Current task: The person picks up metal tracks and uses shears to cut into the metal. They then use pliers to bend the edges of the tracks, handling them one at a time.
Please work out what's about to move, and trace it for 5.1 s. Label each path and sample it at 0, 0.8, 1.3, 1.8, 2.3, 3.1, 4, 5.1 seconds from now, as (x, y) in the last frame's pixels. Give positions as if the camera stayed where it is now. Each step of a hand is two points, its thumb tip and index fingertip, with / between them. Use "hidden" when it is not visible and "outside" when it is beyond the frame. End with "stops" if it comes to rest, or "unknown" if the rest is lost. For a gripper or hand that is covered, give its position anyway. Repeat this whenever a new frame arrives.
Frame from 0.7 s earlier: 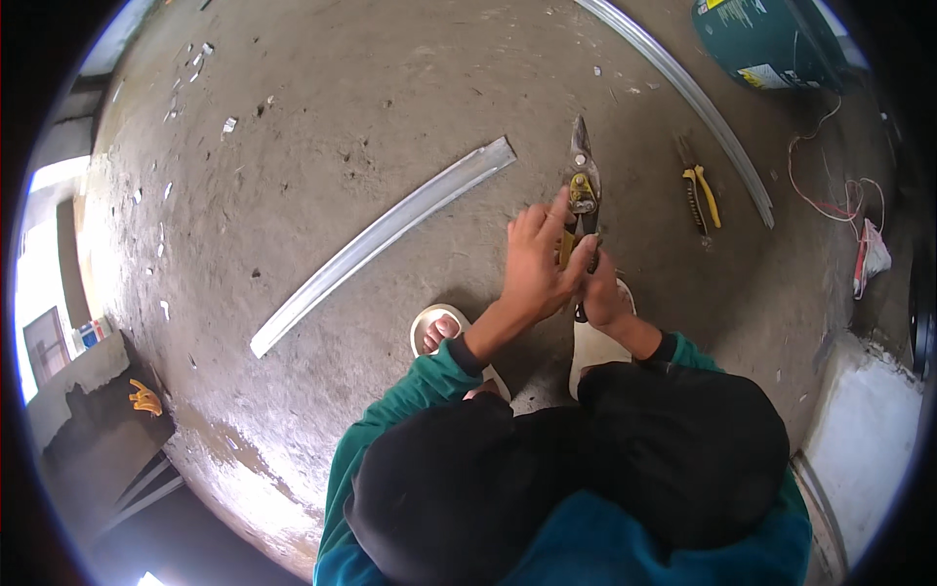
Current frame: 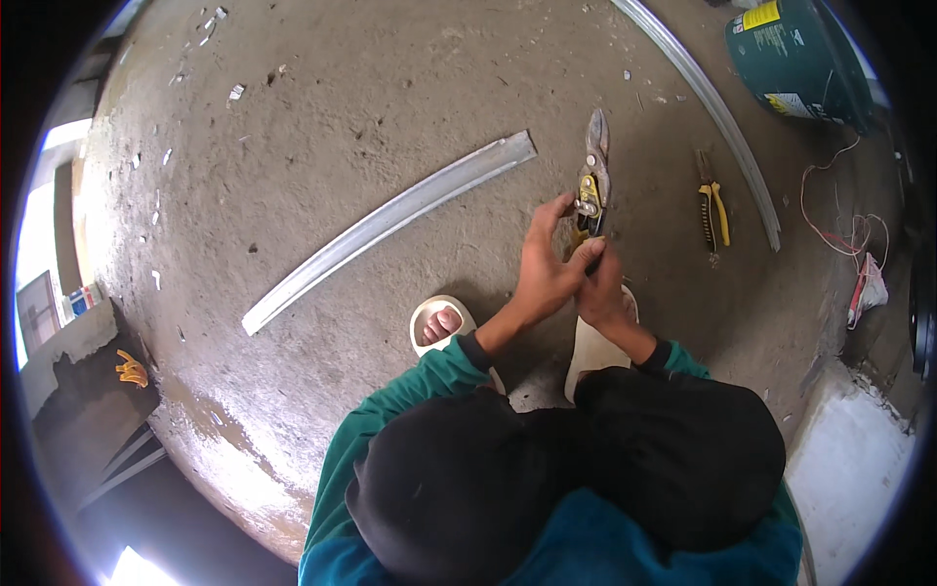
yellow and black metal shears: (591, 196) (630, 209) (587, 256) (564, 246) (546, 233) (539, 228) (535, 219) (538, 213)
silver metal track: (381, 223) (381, 223) (387, 235) (383, 235) (388, 232) (387, 229) (379, 243) (476, 152)
left hand: (599, 242)/(572, 192) (496, 178)/(475, 134) (492, 192)/(485, 158) (504, 175)/(488, 171) (505, 172)/(486, 169) (502, 167)/(483, 162) (482, 171)/(468, 163) (480, 171)/(460, 163)
right hand: (570, 249)/(579, 241) (600, 272)/(601, 214) (592, 315)/(591, 291) (571, 292)/(579, 277) (552, 286)/(562, 271) (538, 278)/(553, 265) (552, 254)/(564, 260) (559, 255)/(567, 254)

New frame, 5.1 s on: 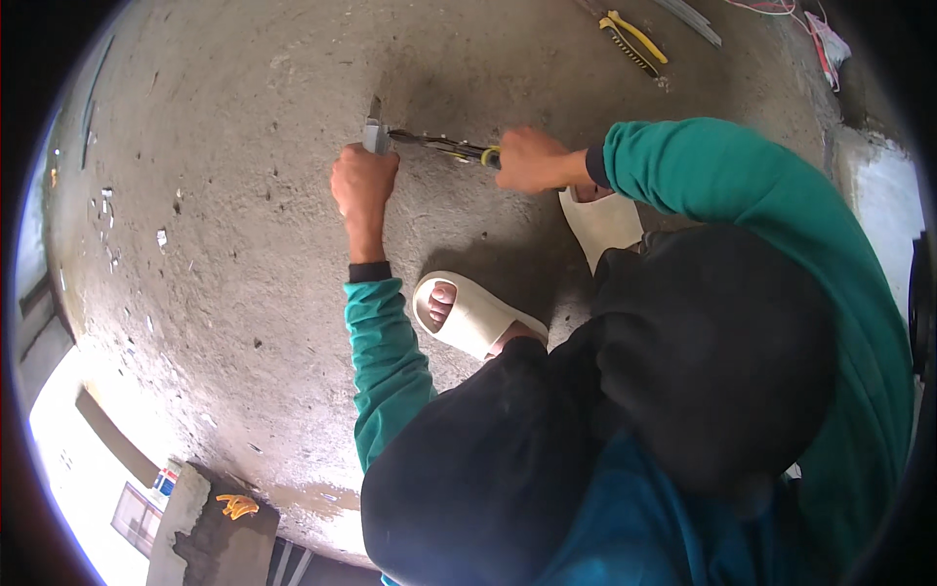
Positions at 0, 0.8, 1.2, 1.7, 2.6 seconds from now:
yellow and black metal shears: (463, 149) (452, 145) (450, 151) (454, 147) (483, 144)
silver metal track: (375, 138) (367, 133) (368, 136) (372, 224) (368, 236)
right hand: (507, 173)/(517, 167) (493, 172)/(509, 168) (487, 181)/(502, 176) (501, 177)/(512, 170) (524, 163)/(523, 160)

